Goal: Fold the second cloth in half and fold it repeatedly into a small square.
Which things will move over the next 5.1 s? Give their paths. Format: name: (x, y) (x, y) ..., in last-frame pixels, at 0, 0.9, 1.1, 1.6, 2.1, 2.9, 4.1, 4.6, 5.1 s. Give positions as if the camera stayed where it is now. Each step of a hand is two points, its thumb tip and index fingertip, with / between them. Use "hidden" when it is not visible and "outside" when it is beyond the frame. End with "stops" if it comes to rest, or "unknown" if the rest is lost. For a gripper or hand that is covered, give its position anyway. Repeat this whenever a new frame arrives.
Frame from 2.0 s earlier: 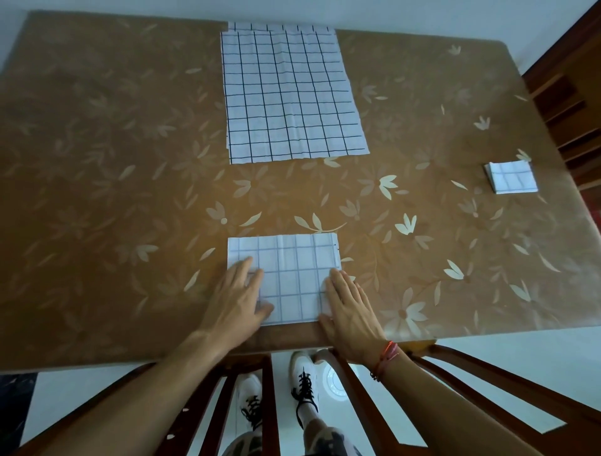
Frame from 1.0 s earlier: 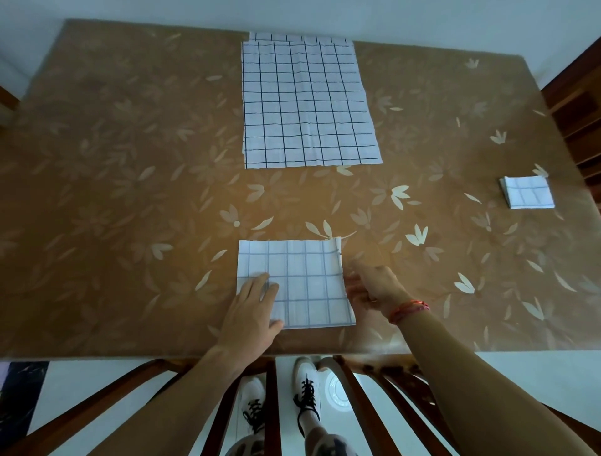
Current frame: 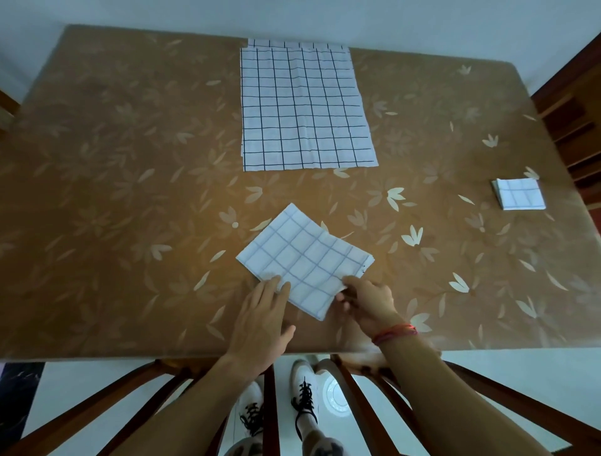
white checked cloth: (303, 260) (291, 288) (289, 290) (287, 274) (284, 267) stops
left hand: (294, 333)/(288, 288) (261, 334)/(269, 302) (248, 333)/(258, 306) (248, 294)/(242, 311) (249, 289)/(244, 293) (254, 285)/(247, 259) (254, 281)/(245, 256) (255, 284)/(243, 257) (254, 287)/(244, 259)
right hand: (341, 281)/(341, 284) (331, 330)/(329, 301) (328, 327)/(328, 312) (325, 288)/(328, 287) (322, 271)/(324, 272) (307, 264)/(312, 250) (260, 278)/(263, 253) (291, 277)/(297, 246) (308, 274)/(314, 246)

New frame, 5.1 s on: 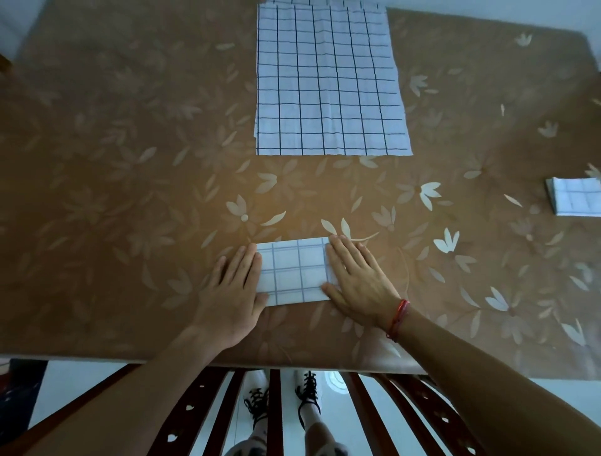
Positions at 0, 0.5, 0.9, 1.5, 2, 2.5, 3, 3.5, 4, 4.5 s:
white checked cloth: (294, 272) (294, 272) (298, 270) (295, 271) (305, 267) (302, 306) (294, 311) (290, 296) (291, 288) (292, 286)
left hand: (262, 291)/(253, 258) (264, 288)/(254, 255) (263, 286)/(257, 250) (264, 287)/(258, 250) (283, 320)/(277, 277) (274, 329)/(277, 312) (267, 337)/(269, 324) (263, 303)/(261, 310) (260, 301)/(261, 280) (266, 304)/(264, 281)
right hand: (325, 281)/(333, 247) (327, 235)/(316, 236) (312, 251)/(317, 241) (320, 248)/(320, 244) (341, 268)/(340, 264) (330, 325)/(337, 289) (339, 337)/(320, 317) (319, 296)/(316, 299) (317, 281)/(321, 290) (317, 277)/(322, 289)

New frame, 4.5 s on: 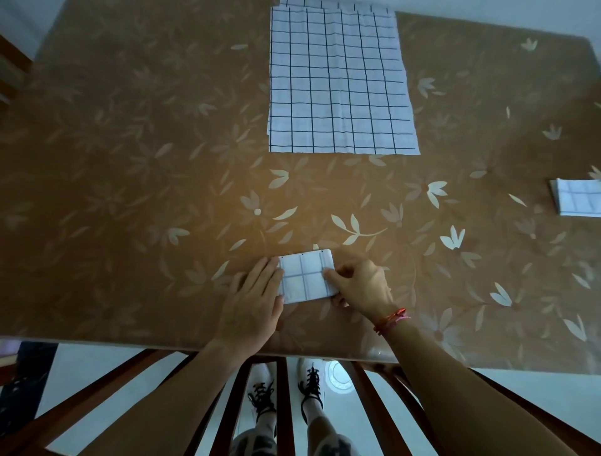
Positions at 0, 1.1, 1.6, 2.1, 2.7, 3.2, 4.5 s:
white checked cloth: (306, 276) (306, 274) (306, 274) (306, 274) (314, 281) (352, 286) (414, 273)
left hand: (278, 295)/(277, 273) (279, 297)/(275, 268) (277, 295)/(275, 268) (279, 293)/(280, 268) (289, 272)/(310, 246) (329, 281)/(330, 274) (386, 275)/(384, 268)
right hand: (328, 270)/(332, 281) (284, 281)/(284, 254) (314, 280)/(321, 248) (313, 280)/(318, 244) (329, 263)/(306, 249) (378, 274)/(383, 287) (433, 270)/(430, 269)

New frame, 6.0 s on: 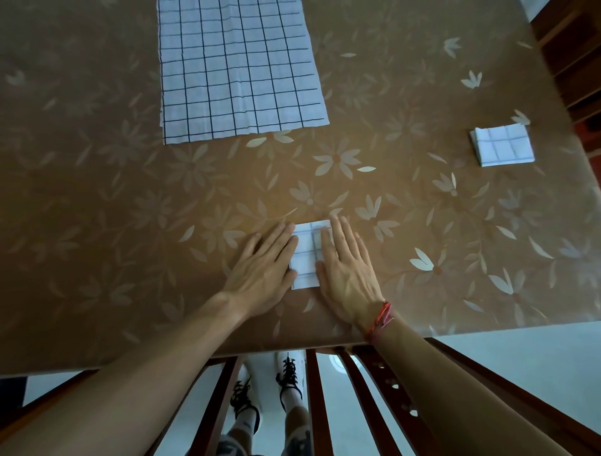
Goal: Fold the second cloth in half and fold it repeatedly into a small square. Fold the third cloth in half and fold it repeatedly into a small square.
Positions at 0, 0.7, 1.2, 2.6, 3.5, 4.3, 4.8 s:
left hand: (294, 266)/(292, 234) (294, 269)/(291, 232) (293, 281)/(287, 242) (284, 263)/(290, 273) (264, 247)/(260, 261) unknown
right hand: (322, 259)/(327, 226) (319, 257)/(325, 226) (333, 292)/(338, 259) (340, 244)/(333, 246) (337, 225)/(333, 235) unknown

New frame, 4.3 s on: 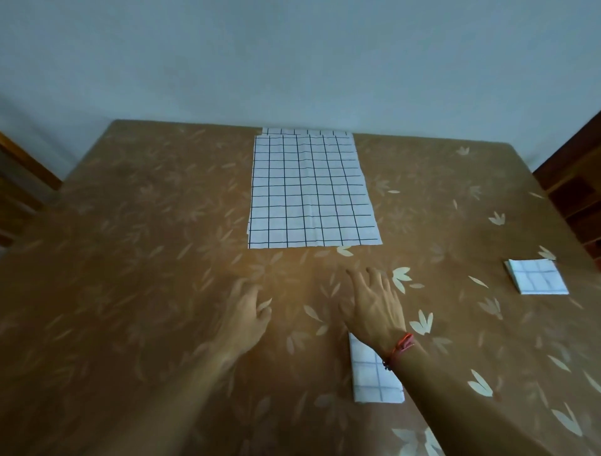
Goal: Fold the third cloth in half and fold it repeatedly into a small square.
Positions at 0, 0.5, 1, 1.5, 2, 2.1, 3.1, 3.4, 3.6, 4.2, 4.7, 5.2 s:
white checked cloth: (310, 188) (310, 188) (308, 190) (305, 199) (285, 214) (284, 215) (224, 333) (218, 385) (215, 388) (224, 353) (233, 337) (231, 335)

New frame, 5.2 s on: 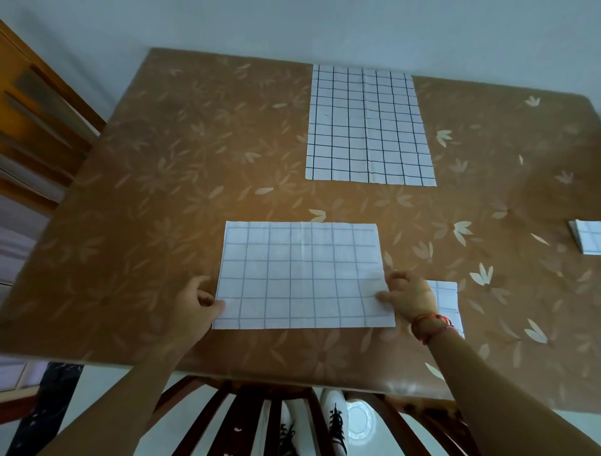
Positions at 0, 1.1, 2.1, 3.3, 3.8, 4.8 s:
white checked cloth: (302, 275) (302, 277) (302, 277) (304, 277) (303, 277) (315, 286)
left hand: (223, 300)/(211, 279) (289, 361)/(282, 327) (247, 350)/(227, 320) (304, 350)/(301, 316) (302, 352)/(302, 317) (312, 342)/(335, 310)
right hand: (377, 293)/(390, 278) (297, 364)/(309, 328) (367, 349)/(389, 316) (376, 302)/(388, 309) (369, 309)/(372, 313) unknown

